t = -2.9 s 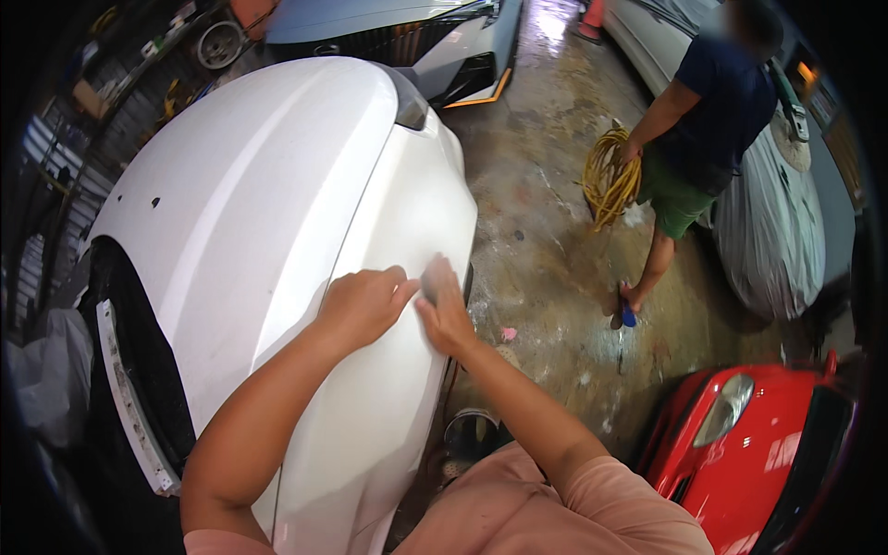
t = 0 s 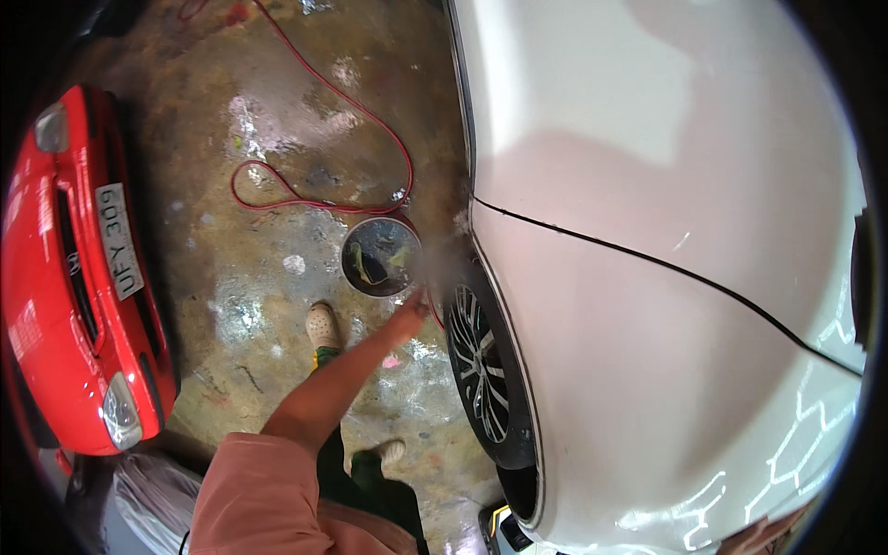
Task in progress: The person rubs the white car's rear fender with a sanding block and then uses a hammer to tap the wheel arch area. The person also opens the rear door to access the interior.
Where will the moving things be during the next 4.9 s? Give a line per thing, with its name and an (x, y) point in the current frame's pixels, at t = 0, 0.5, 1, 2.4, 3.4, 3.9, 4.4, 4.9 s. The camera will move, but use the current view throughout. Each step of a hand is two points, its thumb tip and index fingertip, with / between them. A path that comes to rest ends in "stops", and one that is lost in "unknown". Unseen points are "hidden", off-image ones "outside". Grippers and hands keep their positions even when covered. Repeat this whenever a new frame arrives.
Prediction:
small black sanding block: hidden (581, 387) (563, 326) (534, 251) (514, 247) (529, 312) (516, 282) (535, 338)
left hand: (424, 308)/(421, 286) (610, 418)/(595, 366) (581, 348)/(559, 294) (566, 283)/(531, 235) (534, 250)/(496, 219) (544, 349)/(511, 306) (532, 304)/(498, 273) (544, 373)/(522, 325)

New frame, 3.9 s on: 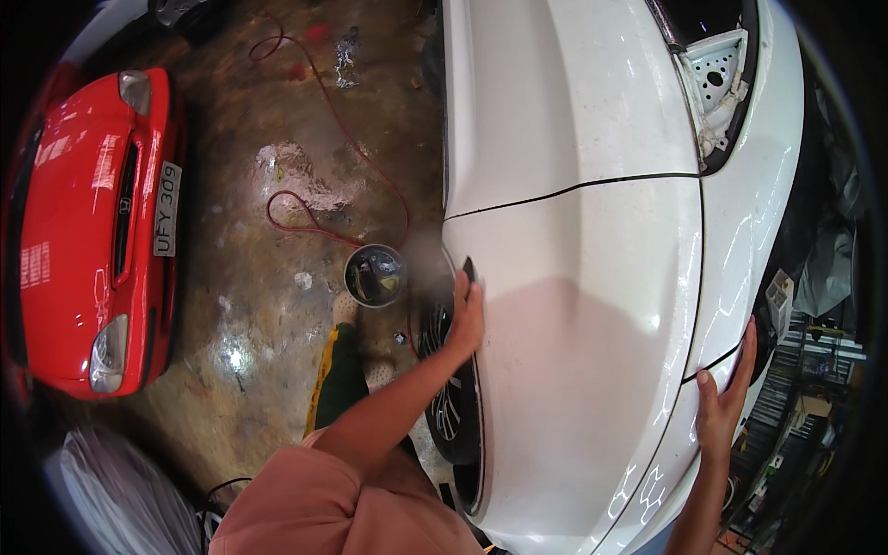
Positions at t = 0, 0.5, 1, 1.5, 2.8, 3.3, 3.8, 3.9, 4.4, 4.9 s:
small black sanding block: (469, 271) (464, 260) (472, 284) hidden (452, 344) (304, 329) (178, 255) (166, 245) (158, 192) (177, 102)
left hand: (477, 290)/(460, 273) (472, 268)/(455, 259) (475, 299)/(466, 284) (410, 241)/(423, 247) (454, 349)/(453, 333) (311, 337)/(313, 324) (180, 264)/(184, 250) (167, 251)/(172, 242) (156, 186)/(164, 200) (136, 191)/(141, 203)
right hand: (702, 369)/(751, 322) (703, 368)/(752, 320) (705, 369)/(752, 324) (704, 369)/(753, 321) (703, 369)/(752, 326) (697, 360)/(743, 322) (477, 333)/(522, 322) (393, 311)/(427, 294) (345, 264)/(356, 259) (291, 86)/(304, 97)

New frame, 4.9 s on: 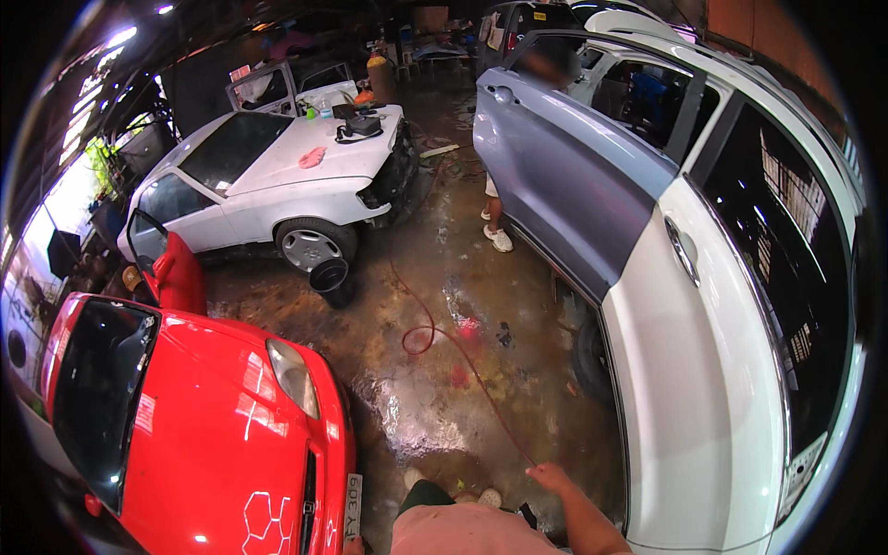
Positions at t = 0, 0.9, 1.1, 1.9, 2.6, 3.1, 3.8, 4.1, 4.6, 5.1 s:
small black sanding block: (404, 466) (402, 328) hidden hidden hidden hidden (492, 254) (482, 249) hidden hidden
white car door with chrome handle: (728, 347) (728, 347) (741, 334) (716, 307) (620, 451) (594, 430) (548, 92) (548, 92) (593, 151) (638, 193)
left hand: (360, 529)/(362, 533) (406, 316)/(402, 328) (431, 303)/(426, 316) (470, 260)/(465, 267) (504, 266)/(497, 274) (491, 260)/(483, 264) (502, 253)/(493, 259) (492, 245)/(488, 252) (483, 248)/(483, 253) (519, 290)/(522, 298)
right hand: (529, 474)/(537, 477) (651, 263)/(668, 255) (674, 248)/(689, 249) (640, 254)/(646, 252) (460, 402)/(470, 416) (456, 405)/(463, 418) (549, 158)/(558, 149) (617, 181)/(638, 188) (617, 183)/(637, 196) (589, 166)/(609, 187)

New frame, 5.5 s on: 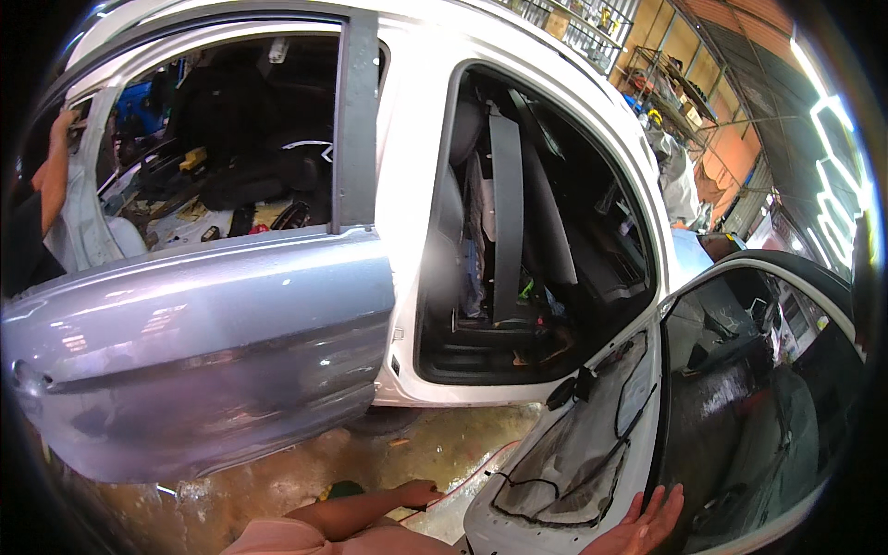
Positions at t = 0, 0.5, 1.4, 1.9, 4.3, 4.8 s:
small black sanding block: hidden hidden (478, 345) (477, 365) hidden (234, 545)
wooden-handled hammer: hidden hidden (484, 316) (492, 330) (240, 523) (229, 518)
white car door with chrome handle: (645, 430) (640, 399) (640, 399) (640, 399) (640, 399) (591, 399)
left hand: (444, 498)/(432, 497) (479, 467)/(485, 462) (479, 324)/(478, 330) (478, 342)/(482, 349) (242, 526)/(244, 522) (231, 519)/(233, 520)
right hand: (676, 519)/(686, 489) (665, 507)/(682, 501) (627, 516)/(635, 520) (627, 495)/(638, 495) unknown

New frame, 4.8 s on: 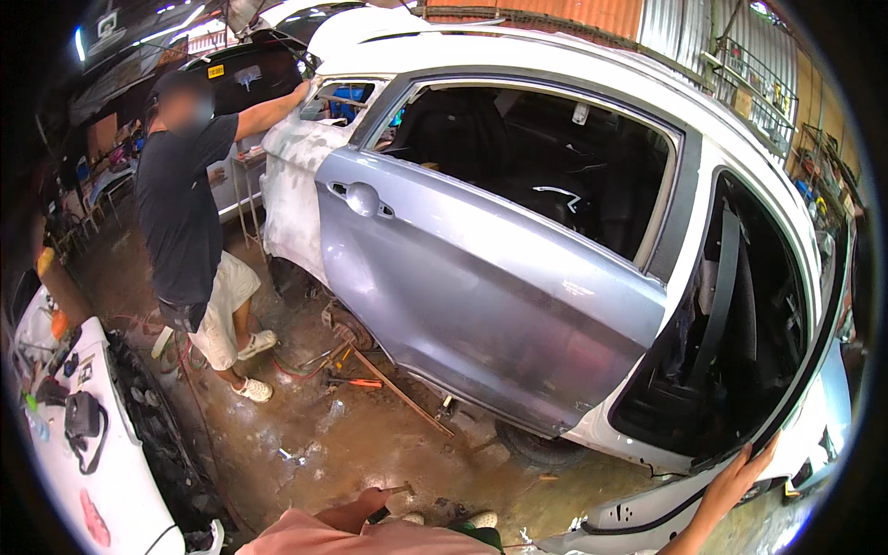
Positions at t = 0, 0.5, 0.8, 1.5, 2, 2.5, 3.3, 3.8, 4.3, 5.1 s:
small black sanding block: (377, 515) (384, 514) (389, 514) (482, 543) (574, 554) outside (709, 541) (716, 525) (721, 534) outside
wooden-handled hammer: (393, 493) (385, 504) (419, 492) (528, 537) outside outside outside hidden hidden outside
white car door with chrome handle: (742, 465) (725, 468) (735, 432) (727, 386) stops
left hand: (395, 494)/(391, 495) (385, 508)/(385, 504) (406, 493)/(399, 497) (432, 497)/(422, 495) (598, 543)/(591, 551) outside (713, 537)/(706, 541) (721, 516)/(711, 524) (725, 531)/(716, 531) (725, 554)/(719, 554)
right hand: (754, 449)/(779, 433) (747, 436)/(774, 419) (723, 367)/(761, 363) outside outside outside outside unknown

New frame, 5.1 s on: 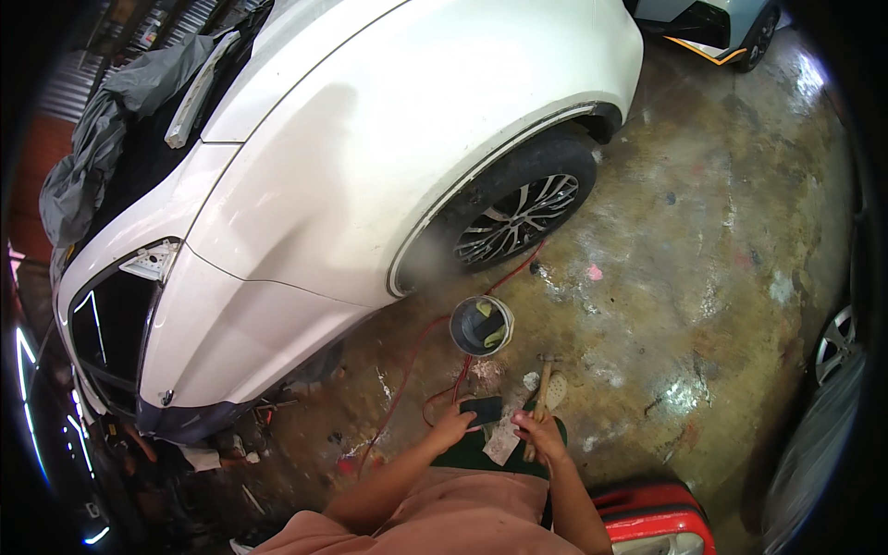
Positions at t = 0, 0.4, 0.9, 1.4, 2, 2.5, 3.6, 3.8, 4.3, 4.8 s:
small black sanding block: (481, 411) (514, 429) (511, 353) (496, 318) (500, 314) stops
wooden-handled hammer: (541, 398) (549, 402) (535, 339) (521, 301) (524, 302) (529, 304) stops
left hand: (476, 413)/(480, 406) (502, 471)/(494, 480) (481, 400)/(483, 402) (508, 339)/(510, 333) (419, 258)/(407, 237) (409, 273)/(396, 255) (394, 296)/(383, 278) (396, 278)/(385, 263) (416, 251)/(402, 232) (403, 272)/(387, 257)
right hand: (521, 416)/(530, 414) (528, 419)/(538, 416) (521, 352)/(527, 350) (505, 316)/(513, 310) (508, 314)/(518, 308) stops

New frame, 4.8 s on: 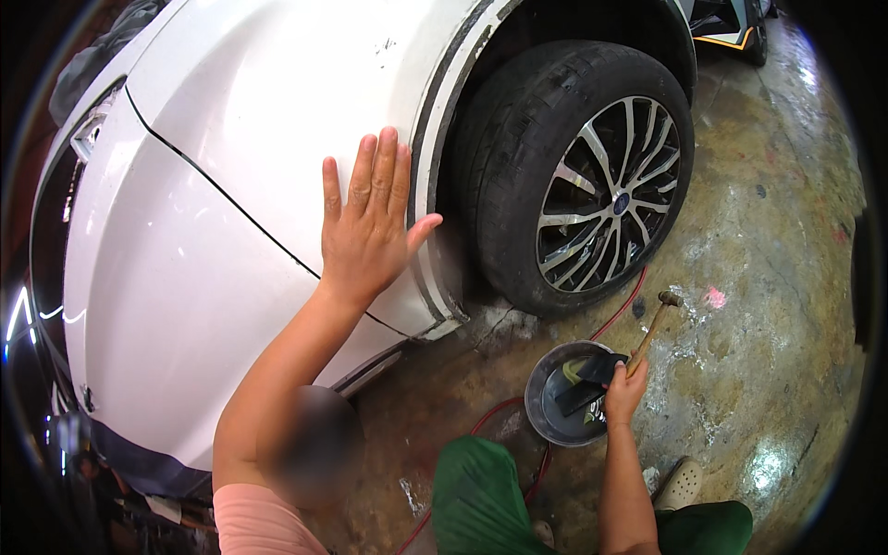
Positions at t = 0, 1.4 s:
left hand: (437, 220)/(402, 145) (431, 255)/(398, 191)

